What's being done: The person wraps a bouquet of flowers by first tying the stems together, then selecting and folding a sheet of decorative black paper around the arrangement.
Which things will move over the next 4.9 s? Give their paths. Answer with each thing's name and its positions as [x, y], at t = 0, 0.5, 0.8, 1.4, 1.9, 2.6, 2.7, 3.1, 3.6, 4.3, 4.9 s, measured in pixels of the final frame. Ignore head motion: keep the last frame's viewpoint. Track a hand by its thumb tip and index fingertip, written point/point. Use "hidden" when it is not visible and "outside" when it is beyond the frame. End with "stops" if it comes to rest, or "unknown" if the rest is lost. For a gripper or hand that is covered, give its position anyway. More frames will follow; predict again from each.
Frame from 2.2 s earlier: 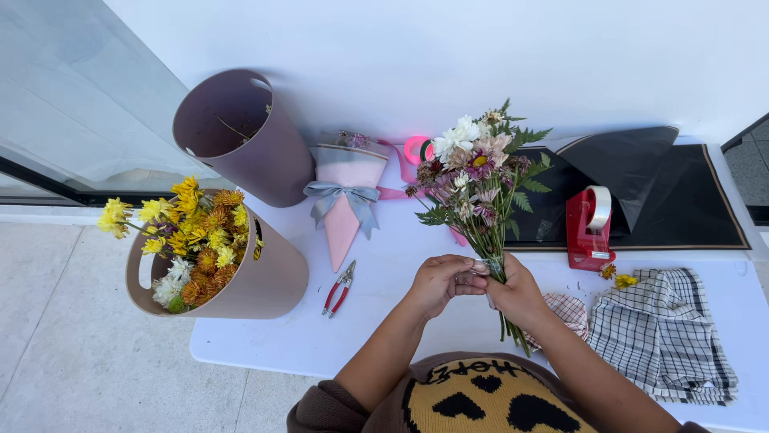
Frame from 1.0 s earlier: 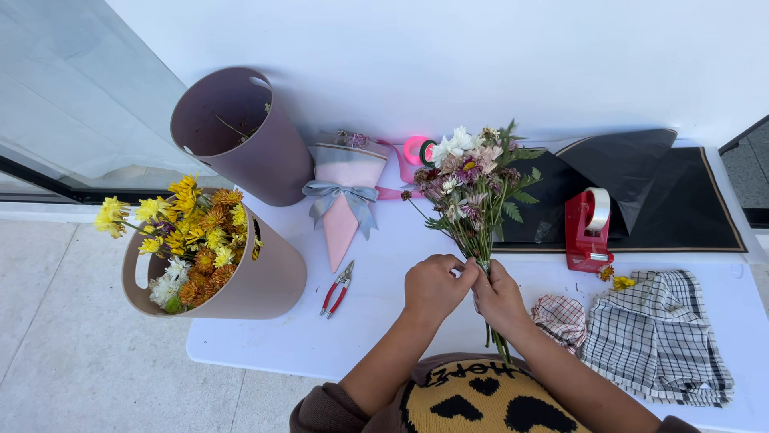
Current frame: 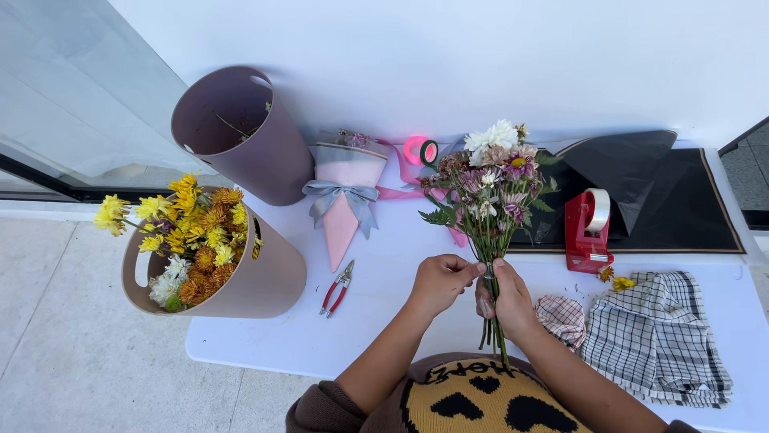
bouquet of white and purple flowers: [488, 207] [475, 209] [474, 206] [440, 221] [471, 207] [442, 217] [435, 221] [427, 216] [406, 214] [407, 238] [403, 251]
small piece of clear tape: hidden hidden hidden hidden hidden hidden hidden hidden [461, 290] [497, 288] [482, 305]
left hand: [480, 267]/[473, 275] [480, 267]/[461, 270] [474, 270]/[469, 264] [469, 275]/[461, 260] [445, 251]/[447, 263] [477, 274]/[473, 270] [473, 271]/[472, 263] [460, 264]/[462, 257] [452, 256]/[459, 251] [421, 268]/[409, 273] [414, 291]/[392, 303]
right hand: [499, 256]/[487, 285] [495, 263]/[475, 274] [499, 266]/[472, 278] [499, 266]/[454, 293] [515, 255]/[490, 308] [511, 243]/[464, 267] [486, 254]/[462, 265] [464, 306]/[454, 301] [462, 302]/[460, 291] [480, 298]/[470, 303] [486, 314]/[483, 321]

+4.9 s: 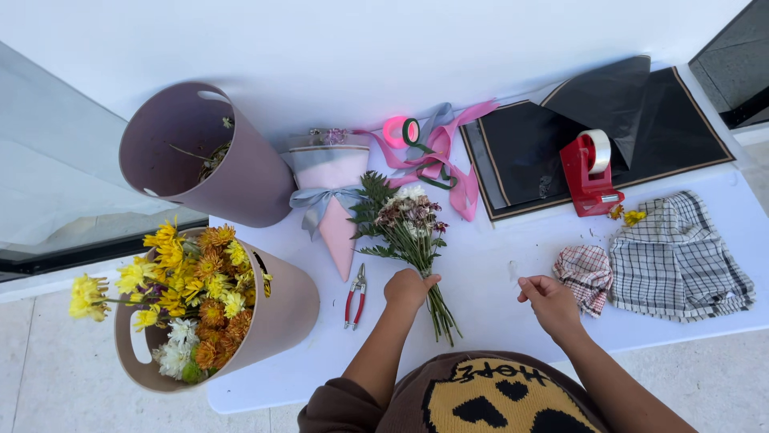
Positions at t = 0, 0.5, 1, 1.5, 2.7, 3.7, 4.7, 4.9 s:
red tape dispenser: [589, 174] [589, 174] [589, 174] [589, 174] [599, 162] [621, 187] [606, 166] [606, 166]
black gold-bordered wrapping paper sheet: [583, 117] [583, 117] [583, 117] [583, 117] [575, 117] [565, 110] [589, 105] [589, 105]
small piece of clear tape: [514, 272] [520, 283] [606, 254] [624, 222] hidden hidden [625, 215] [646, 218]
left hand: [439, 276]/[418, 293] [517, 282]/[517, 281] [626, 262]/[598, 257] [638, 246]/[619, 220] [530, 194]/[526, 189] [495, 162]/[499, 169] [621, 203]/[622, 196] [637, 225]/[635, 222]
right hand: [522, 280]/[519, 288] [523, 289]/[512, 286] [609, 267]/[607, 260] [625, 219]/[626, 216] [603, 182]/[621, 177] [643, 220]/[652, 202] [679, 201]/[671, 186] [685, 203]/[678, 189]

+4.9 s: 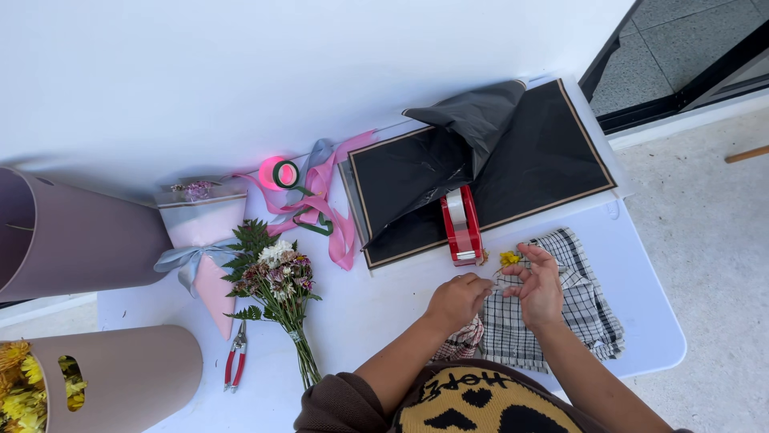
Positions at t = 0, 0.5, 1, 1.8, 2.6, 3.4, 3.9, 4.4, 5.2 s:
red tape dispenser: [461, 225] [461, 225] [461, 225] [461, 225] [461, 225] [461, 225] [461, 219] [469, 209] [475, 248]
black gold-bordered wrapping paper sheet: [447, 153] [447, 153] [447, 153] [447, 153] [447, 153] [427, 159] [427, 162] [425, 141] [412, 160]
small piece of clear tape: [499, 283] [489, 288] [480, 270] [477, 280] hidden hidden hidden hidden hidden
left hand: [489, 291]/[491, 285] [492, 303]/[482, 290] [456, 266]/[452, 267] [470, 283]/[469, 281] [441, 237]/[440, 241] [406, 196]/[402, 196] [428, 209]/[419, 206] [382, 149]/[375, 149] [480, 221]/[491, 214]
right hand: [534, 267]/[530, 250] [494, 284]/[492, 282] [503, 262]/[502, 254] [485, 286]/[477, 275] [492, 274]/[491, 260] [477, 267]/[482, 271] [443, 264]/[479, 233] [456, 252]/[484, 225] [467, 265]/[493, 242]

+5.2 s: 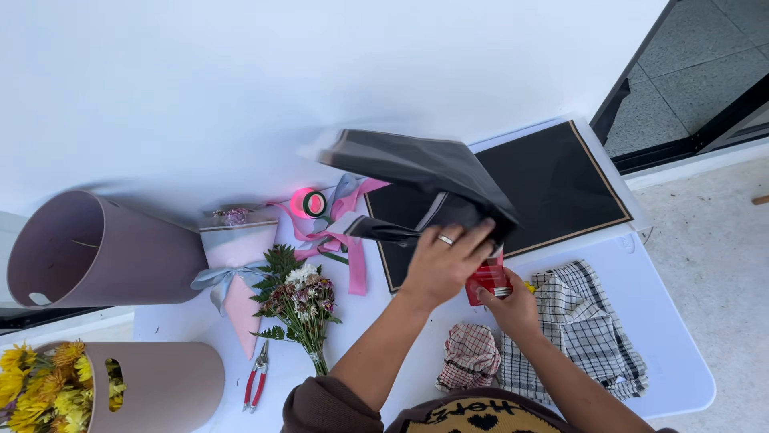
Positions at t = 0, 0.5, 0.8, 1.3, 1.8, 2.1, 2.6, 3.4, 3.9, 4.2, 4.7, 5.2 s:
red tape dispenser: [487, 277] [510, 261] [510, 258] [533, 245] [522, 246] [537, 233] [519, 235] [427, 232] [454, 211] stops
black gold-bordered wrapping paper sheet: [427, 192] [429, 217] [422, 228] [391, 224] [422, 227] [435, 226] [458, 211] [461, 205] [439, 207] stops
left hand: [485, 246]/[496, 240] [459, 282]/[462, 265] [452, 277]/[447, 278] [439, 260]/[435, 267] [468, 257]/[459, 264] [503, 260]/[479, 238] [514, 265]/[510, 237] [482, 281]/[474, 253] [460, 275]/[449, 249] [460, 285]/[458, 274] [452, 264]/[452, 267] [452, 266]/[448, 265]
right hand: [478, 292]/[504, 272] [503, 292]/[530, 277] [505, 290]/[532, 278] [524, 278]/[552, 268] [513, 280]/[540, 270] [536, 273]/[561, 260] [525, 286]/[549, 255] [430, 275]/[452, 245] [451, 249]/[476, 226] [475, 254]/[494, 237] [468, 280]/[466, 283] [467, 269]/[463, 279]

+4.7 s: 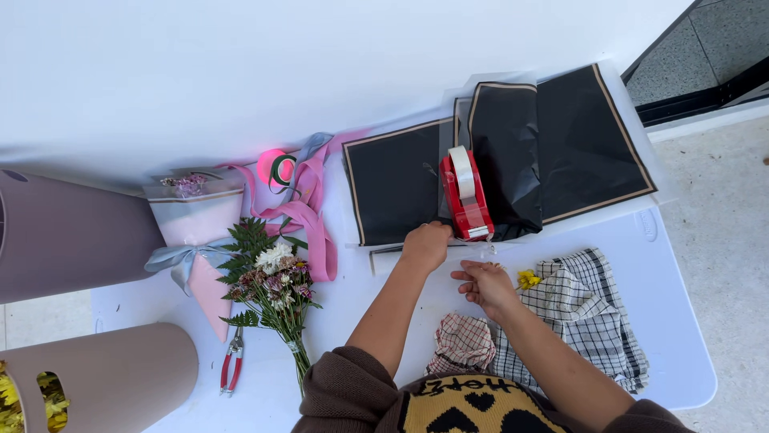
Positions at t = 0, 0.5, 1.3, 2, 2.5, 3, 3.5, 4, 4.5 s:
red tape dispenser: [465, 195] [465, 195] [465, 195] [465, 195] [456, 184] [476, 180] [553, 178] [489, 184] [482, 186]
black gold-bordered wrapping paper sheet: [439, 180] [439, 181] [442, 170] [434, 173] [434, 173] [437, 175] [440, 166] [403, 140] [387, 154]
left hand: [448, 240]/[447, 243] [448, 247]/[443, 245] [445, 273]/[443, 258] [435, 253]/[437, 252] [422, 260]/[419, 239] [410, 238]/[403, 237] [366, 229]/[369, 229] [363, 240]/[370, 240] [336, 256]/[332, 248]
right hand: [466, 265]/[463, 265] [465, 251]/[460, 260] [460, 231]/[459, 233] [461, 233]/[456, 238] [441, 229]/[477, 201] [469, 225]/[494, 205] [521, 232]/[556, 215] [473, 227]/[502, 208] [429, 288]/[424, 262]

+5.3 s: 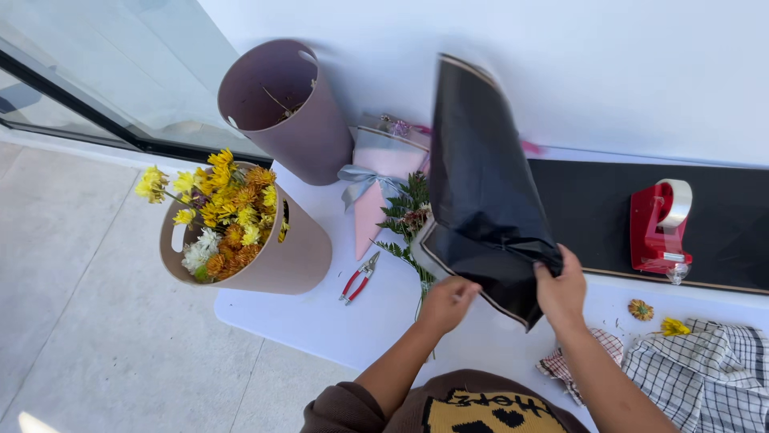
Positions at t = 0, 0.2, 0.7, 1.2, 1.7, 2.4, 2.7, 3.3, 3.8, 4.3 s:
bouquet of white and purple flowers: [411, 229] [428, 263] [427, 221] [420, 155] [431, 142] stops
black gold-bordered wrapping paper sheet: [487, 204] [511, 224] [544, 312] [501, 308] [521, 245] [469, 330] [488, 324] [488, 236] [443, 191] [451, 205]
left hand: [477, 286]/[475, 288] [438, 293]/[405, 275] [420, 269]/[410, 255] [421, 185]/[414, 186] [362, 221]/[394, 221] [476, 335]/[480, 312] [438, 280]/[410, 242] [430, 254]/[432, 254] [457, 298]/[455, 275] [431, 257]/[436, 256]
right hand: [539, 263]/[558, 244] [613, 263]/[626, 252] [667, 391]/[674, 379] [618, 377]/[619, 369] [651, 296]/[648, 283] [443, 280]/[446, 262] [555, 316]/[527, 286] [498, 275]/[510, 272] [476, 274]/[477, 273] [487, 265]/[508, 279]

